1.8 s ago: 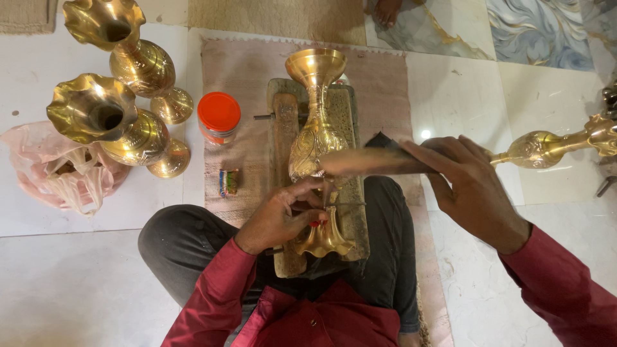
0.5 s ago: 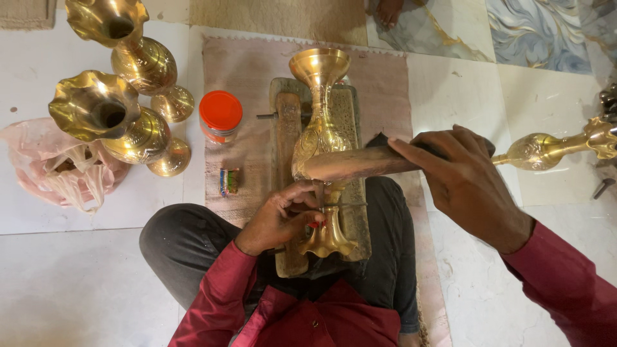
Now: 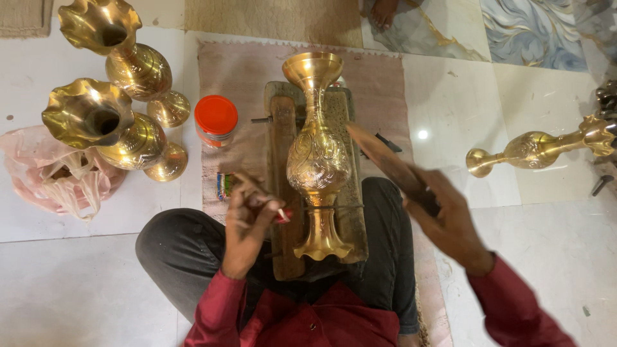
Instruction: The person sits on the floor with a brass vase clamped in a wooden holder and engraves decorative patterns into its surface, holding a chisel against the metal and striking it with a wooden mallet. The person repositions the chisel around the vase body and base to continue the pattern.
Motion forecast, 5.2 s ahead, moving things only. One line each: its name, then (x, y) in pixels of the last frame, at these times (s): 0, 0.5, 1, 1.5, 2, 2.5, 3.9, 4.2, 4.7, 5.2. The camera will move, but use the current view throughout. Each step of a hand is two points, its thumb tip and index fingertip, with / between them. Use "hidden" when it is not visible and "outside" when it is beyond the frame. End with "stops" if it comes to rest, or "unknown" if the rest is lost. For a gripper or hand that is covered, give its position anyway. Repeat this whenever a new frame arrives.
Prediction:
wooden mallet stick: (397, 172) (363, 241) (357, 222) (371, 220) (374, 194) (367, 156) (356, 134) (359, 131) (367, 181) (359, 179)
small metal chisel with red band: (262, 197) (282, 240) (285, 250) (257, 227) (298, 198) (307, 204) (312, 204) (313, 205) (323, 204) (356, 211)
left hand: (274, 207)/(262, 185) (285, 248)/(284, 238) (282, 249)/(281, 248) (261, 230)/(260, 227) (307, 204)/(307, 202) (313, 215)/(307, 185) (314, 215)/(315, 180) (315, 216)/(313, 181) (323, 221)/(325, 183) (343, 224)/(362, 206)
right hand: (406, 203)/(408, 171) (336, 258)/(350, 218) (334, 249)/(341, 233) (355, 240)/(353, 225) (380, 228)/(384, 197) (380, 184)/(389, 168) (361, 169)/(362, 150) (364, 171)/(365, 157) (376, 204)/(383, 193) (368, 212)/(368, 190)

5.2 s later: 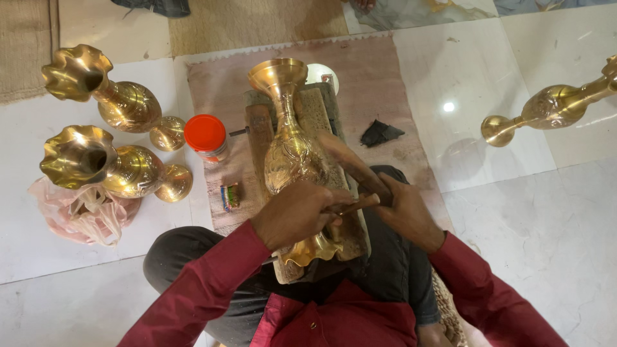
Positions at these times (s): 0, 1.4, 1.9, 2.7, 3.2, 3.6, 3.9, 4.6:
wooden mallet stick: (359, 172) (386, 181) (364, 171) (387, 150) (395, 147) (401, 153) (375, 178) (379, 168)
small metal chisel with red band: (352, 206) (347, 201) (330, 199) (334, 197) (336, 199) (336, 199) (332, 203) (322, 203)
left hand: (340, 221)/(358, 200) (334, 214)/(351, 190) (327, 217)/(331, 187) (333, 215)/(339, 182) (333, 219)/(341, 182) (332, 219)/(341, 182) (331, 219)/(342, 182) (326, 211)/(329, 182)
right hand: (372, 203)/(370, 181) (389, 203)/(397, 185) (380, 191)/(381, 173) (374, 182)/(375, 176) (380, 179)/(382, 169) (382, 182)/(383, 173) (387, 184)/(387, 170) (386, 190)/(396, 177)

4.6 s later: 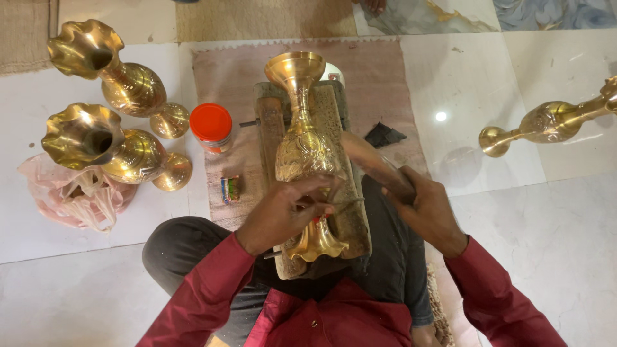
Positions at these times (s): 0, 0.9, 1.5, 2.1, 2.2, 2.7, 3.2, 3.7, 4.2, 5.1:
wooden mallet stick: (382, 170) (361, 159) (379, 147) (384, 139) (361, 164) (357, 168) (356, 163) (351, 165) (351, 168) (362, 126)
left hand: (331, 209)/(336, 180) (334, 215)/(341, 179) (335, 218)/(339, 183) (331, 217)/(338, 181) (332, 218)/(334, 183) (327, 218)/(334, 186) (327, 218)/(331, 188) (326, 220)/(329, 186) (323, 221)/(332, 192) (315, 214)/(316, 188)
right hand: (388, 192)/(398, 180) (387, 183)/(388, 163) (375, 180)/(375, 168) (380, 180)/(382, 163) (387, 182)/(382, 155) (388, 185)/(382, 162) (393, 182)/(384, 153) (389, 180)/(378, 151) (389, 179)/(378, 156) (371, 168)/(369, 144)

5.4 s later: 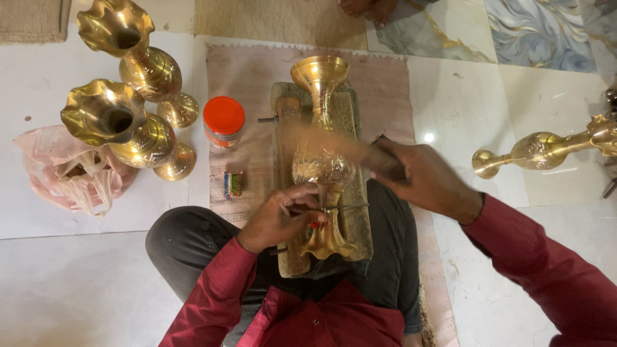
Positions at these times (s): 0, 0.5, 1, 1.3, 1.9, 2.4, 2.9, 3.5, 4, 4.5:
wooden mallet stick: (352, 151) (358, 151) (349, 157) (363, 138) (396, 191) (388, 184) (393, 154) (368, 161) (376, 158) (373, 146)
small metal chisel with red band: (321, 204) (317, 204) (317, 206) (319, 207) (266, 195) (293, 207) (327, 192) stops
left hand: (316, 217)/(324, 189) (319, 218)/(326, 197) (315, 220)/(321, 191) (315, 220)/(323, 196) (278, 203)/(269, 189) (307, 213)/(303, 194) (326, 206)/(329, 176) (326, 207)/(332, 177) (328, 207)/(330, 177) (326, 207)/(332, 185)
right hand: (376, 178)/(371, 153) (385, 179)/(388, 155) (378, 179)/(373, 157) (375, 175)/(375, 149) (374, 231)/(374, 218) (382, 222)/(396, 191) (414, 188)/(419, 145) (407, 184)/(385, 145) (414, 184)/(397, 143) (402, 183)/(396, 135)

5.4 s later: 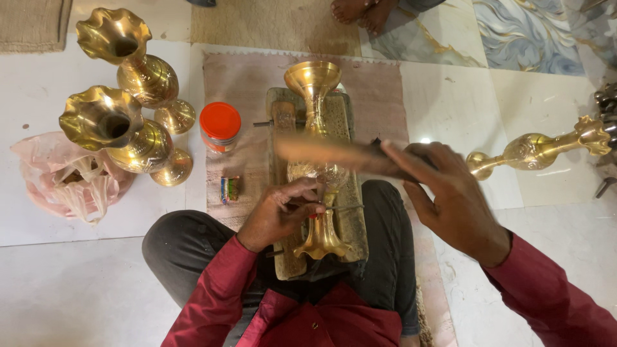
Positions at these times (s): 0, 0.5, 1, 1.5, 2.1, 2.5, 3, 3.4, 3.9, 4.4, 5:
wooden mallet stick: (364, 157) (365, 156) (362, 165) (359, 172) (364, 165) (365, 237) (351, 246) (329, 238) (365, 206) (365, 185) (359, 175)
small metal chisel with red band: (319, 197) (317, 197) (315, 199) (315, 202) (297, 196) (262, 234) (288, 249) (280, 241) (269, 229) (287, 211) (297, 210)
left hand: (318, 210)/(323, 185) (315, 211)/(320, 185) (312, 211)/(315, 186) (309, 215)/(316, 199) (305, 205)/(302, 196) (288, 249)/(275, 236) (287, 253)/(289, 247) (293, 274)/(297, 265) (267, 238)/(276, 223) (299, 225)/(293, 203) (306, 223)/(299, 195)
right hand: (406, 183)/(391, 142) (408, 180)/(389, 138) (411, 179)/(381, 148) (409, 186)/(374, 157) (405, 187)/(388, 153) (345, 260)/(353, 227) (329, 256)/(343, 242) (336, 261)/(343, 244) (363, 246)/(373, 228) (379, 217)/(389, 186) (393, 193)/(372, 161)

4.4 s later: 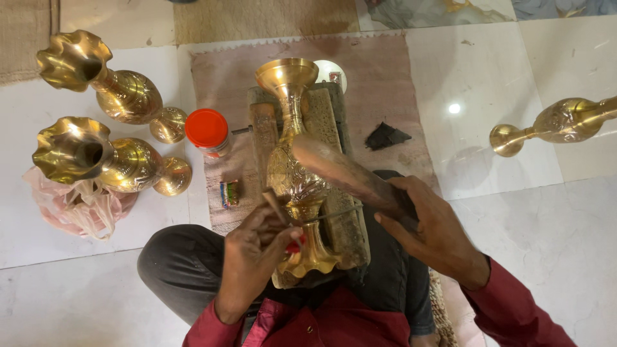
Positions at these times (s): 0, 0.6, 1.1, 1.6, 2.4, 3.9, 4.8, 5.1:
wooden mallet stick: (362, 183) (352, 174) (337, 167) (341, 173) (380, 173) (362, 173) (336, 171) (376, 162)
small metal chisel with red band: (281, 217) (291, 216) (289, 214) (290, 209) (313, 201) (313, 206) (295, 217) (284, 209)
left hand: (294, 231)/(288, 207) (302, 228)/(292, 199) (299, 228)/(283, 201) (300, 226)/(285, 199) (311, 219)/(306, 183) (311, 221)/(309, 189) (306, 227)/(293, 208) (297, 218)/(287, 208)
right hand: (380, 218)/(389, 183) (393, 190)/(364, 159) (393, 194)/(362, 151) (396, 188)/(360, 152) (426, 193)/(393, 158) (411, 188)/(372, 159) (401, 187)/(357, 155) (409, 177)/(370, 150)

